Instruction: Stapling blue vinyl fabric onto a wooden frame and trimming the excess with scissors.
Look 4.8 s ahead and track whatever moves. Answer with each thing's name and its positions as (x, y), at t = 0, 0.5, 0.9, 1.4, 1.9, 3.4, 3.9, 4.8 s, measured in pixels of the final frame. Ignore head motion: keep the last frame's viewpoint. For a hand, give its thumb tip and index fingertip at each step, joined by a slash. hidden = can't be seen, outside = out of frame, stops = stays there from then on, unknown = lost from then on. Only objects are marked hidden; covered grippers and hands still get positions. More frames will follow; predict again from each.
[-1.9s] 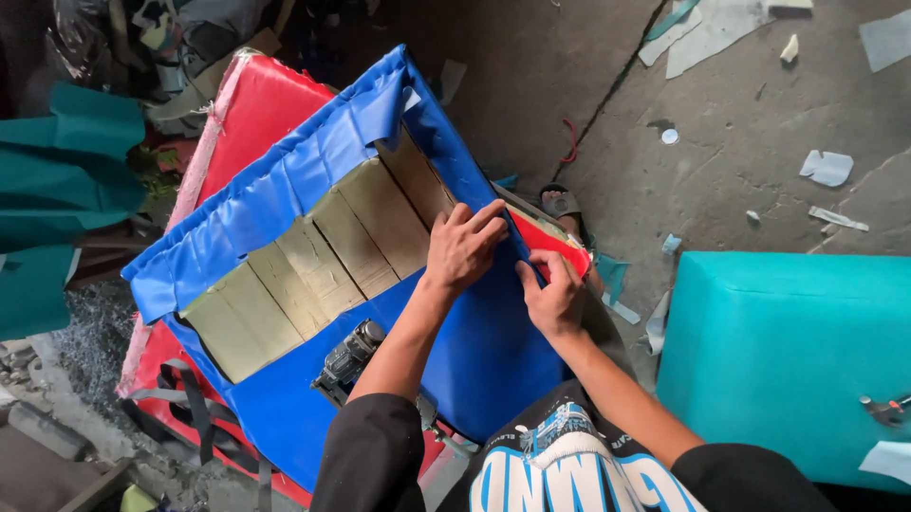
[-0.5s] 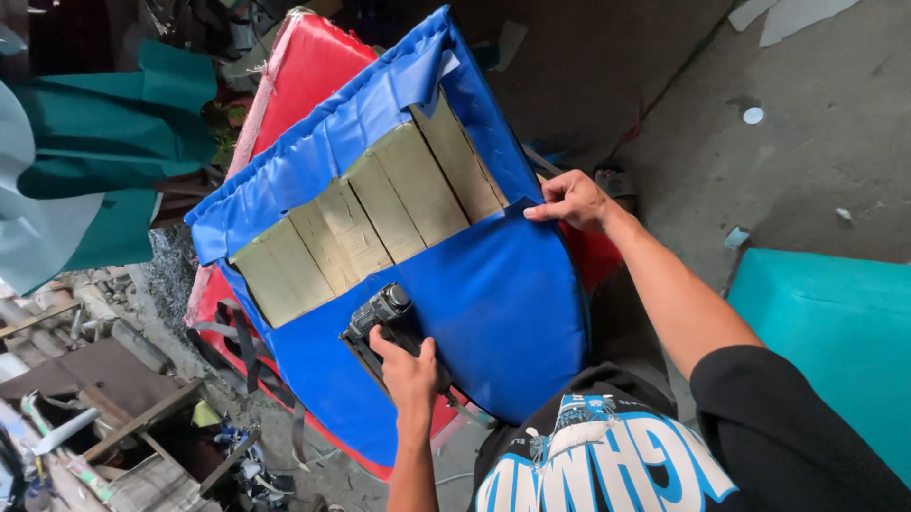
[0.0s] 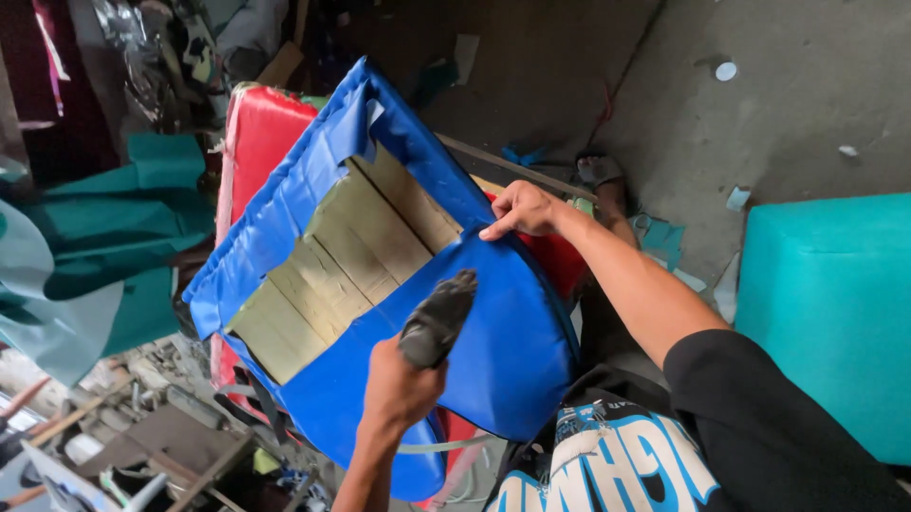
blue vinyl-covered wooden seat panel: (387, 292) (387, 292) (387, 292) (387, 292) (369, 312) (334, 299) (332, 293) (339, 332)
pneumatic staple gun: (434, 327) (491, 276) (496, 281) (512, 283) (430, 506) (426, 262) (439, 245) (438, 452)
left hand: (434, 362)/(433, 364) (480, 309)/(476, 314) (483, 316)/(472, 319) (503, 313)/(490, 307) (487, 473)/(483, 496) (495, 279)/(503, 291) (499, 276)/(504, 284) (502, 441)/(494, 420)
right hand: (483, 237)/(511, 229) (483, 239)/(506, 234) (483, 239)/(506, 234) (493, 237)/(512, 228) (487, 243)/(472, 216) (459, 196)/(440, 152) (443, 159)/(444, 119) (415, 317)/(422, 270)

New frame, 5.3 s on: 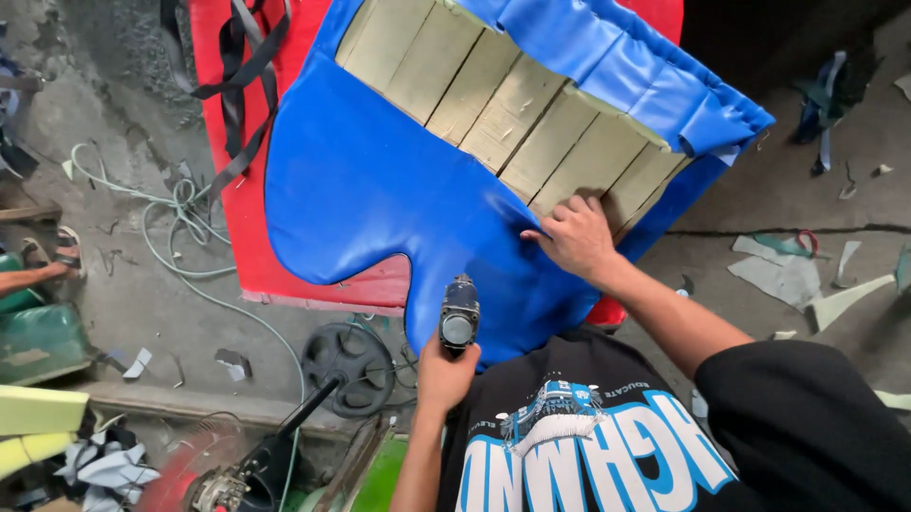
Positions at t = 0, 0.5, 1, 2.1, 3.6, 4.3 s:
pneumatic staple gun: (458, 320) (456, 289) (472, 205) (568, 277) (166, 147) (286, 58)
left hand: (474, 349)/(467, 328) (472, 315)/(467, 317) (488, 226)/(487, 239) (572, 296)/(563, 301) (209, 169)/(215, 185) (308, 91)/(308, 102)
right hand: (526, 236)/(555, 231) (536, 207)/(566, 218) (545, 202)/(550, 203) (549, 189)/(555, 162) (361, 74)/(396, 90) (378, 71)/(394, 65)

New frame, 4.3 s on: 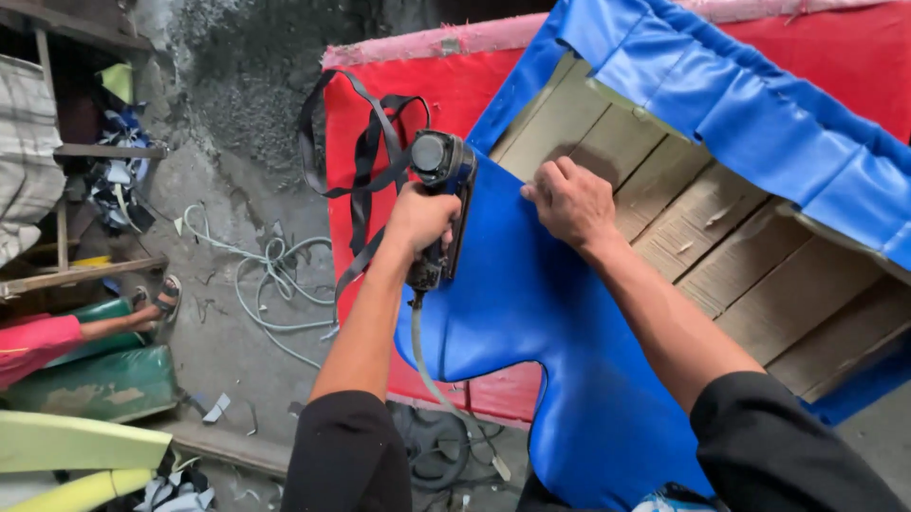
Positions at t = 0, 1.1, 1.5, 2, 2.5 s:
pneumatic staple gun: (440, 185) (556, 265) (585, 306) (550, 249) (500, 59)
left hand: (458, 217)/(457, 227) (561, 301)/(555, 318) (589, 331)/(585, 344) (540, 272)/(541, 266) (471, 84)/(463, 76)
right hand: (527, 190)/(546, 184) (669, 276)/(704, 248) (683, 281)/(700, 253) (666, 279)/(706, 251) (671, 269)/(709, 247)

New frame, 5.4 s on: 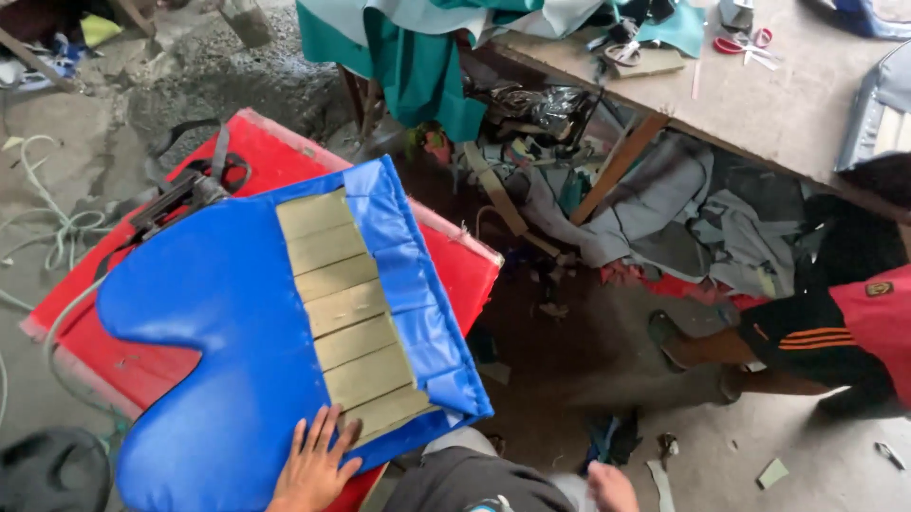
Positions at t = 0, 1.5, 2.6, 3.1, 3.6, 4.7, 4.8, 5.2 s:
metal scissors: hidden hidden (492, 463) (491, 436) (492, 424) (483, 383) hidden hidden
strip of blue vinyl: hidden hidden (410, 283) (421, 281) (420, 280) (420, 286) (422, 285) (431, 271)
left hand: (362, 460)/(357, 419) (549, 263)/(532, 264) (521, 481)/(486, 488) (489, 456)/(471, 454) (501, 442)/(491, 443) (483, 402)/(478, 401) (487, 383)/(474, 382) (480, 358)/(472, 365)
right hand: (590, 459)/(588, 479) (587, 163)/(578, 167) (482, 385)/(468, 396) (484, 391)/(478, 402) (465, 395)/(466, 397) (475, 368)/(462, 379) (481, 366)/(469, 381) (508, 354)/(497, 359)

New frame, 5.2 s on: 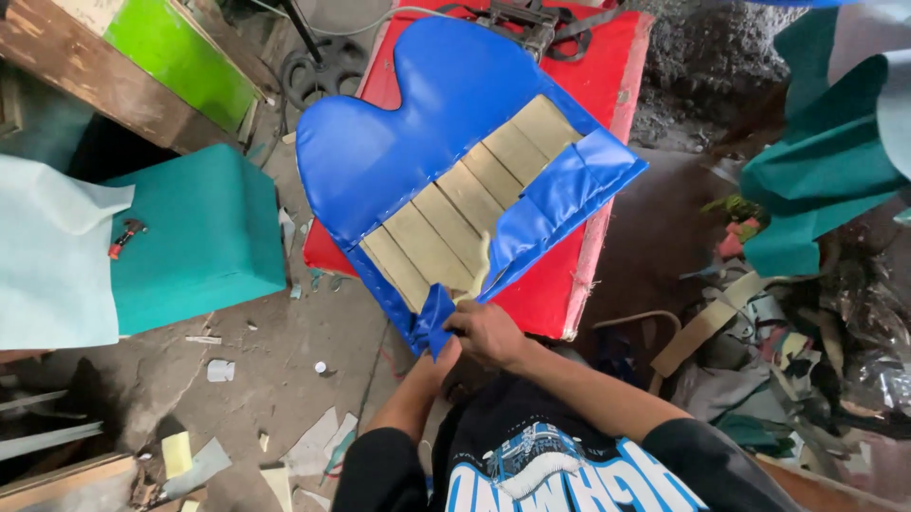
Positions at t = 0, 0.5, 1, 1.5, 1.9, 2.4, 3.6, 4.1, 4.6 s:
strip of blue vinyl: (512, 245) (525, 233) (520, 214) (554, 206) (589, 199) (523, 214) (556, 173) (555, 162) (539, 163)
left hand: (467, 328)/(458, 322) (491, 300)/(484, 293) (472, 302)/(470, 294) (500, 256)/(502, 250) (501, 280)/(501, 261) (523, 257)/(519, 244) (581, 241)/(575, 214) (591, 205)/(583, 196) (565, 200)/(562, 193)
right hand: (451, 340)/(445, 330) (469, 334)/(455, 329) (477, 292)/(455, 287) (538, 310)/(528, 307) (623, 300)/(598, 301) (565, 189)/(545, 178) (603, 148)/(595, 144) (608, 161)/(575, 134) (596, 140)/(591, 142)

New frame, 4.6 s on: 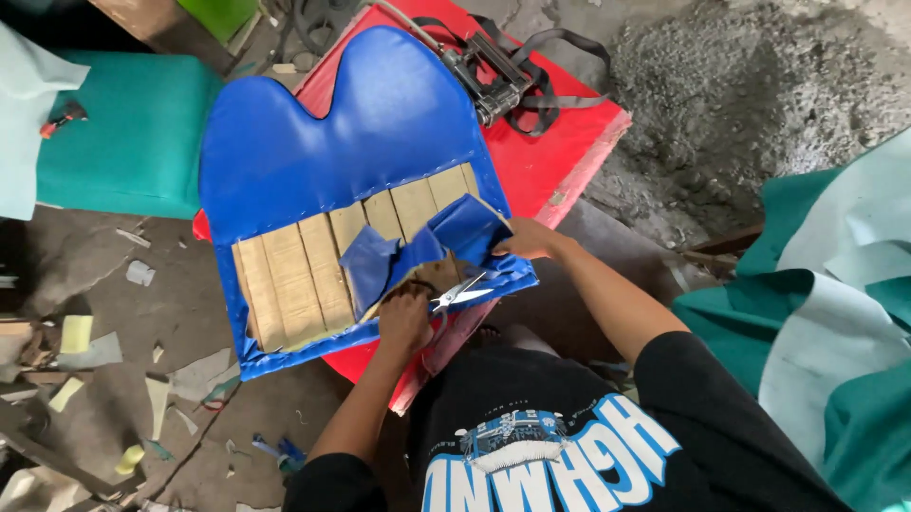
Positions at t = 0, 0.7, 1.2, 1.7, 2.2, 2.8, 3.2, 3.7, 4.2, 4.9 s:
metal scissors: (447, 299) (464, 294) (482, 293) (491, 290) (510, 279) (367, 404) (325, 439) (276, 402) (272, 381) (242, 360)
strip of blue vinyl: (427, 249) (433, 256) (441, 246) (446, 241) (476, 226) (625, 282) hidden hidden hidden hidden
left hand: (429, 301)/(430, 293) (453, 296)/(452, 291) (469, 284)/(466, 285) (494, 282)/(481, 280) (493, 285)/(486, 281) (377, 422)/(372, 428) (348, 453)/(334, 452) (290, 423)/(304, 402) (278, 399)/(292, 380) (255, 381)/(259, 374)
right hand: (490, 252)/(492, 246) (504, 261)/(501, 252) (507, 246)/(508, 237) (508, 245)/(510, 234) (532, 200)/(538, 195) (586, 310)/(608, 329) (529, 268)/(536, 275) (249, 353)/(274, 341) (254, 354)/(273, 356) (251, 355)/(264, 360)

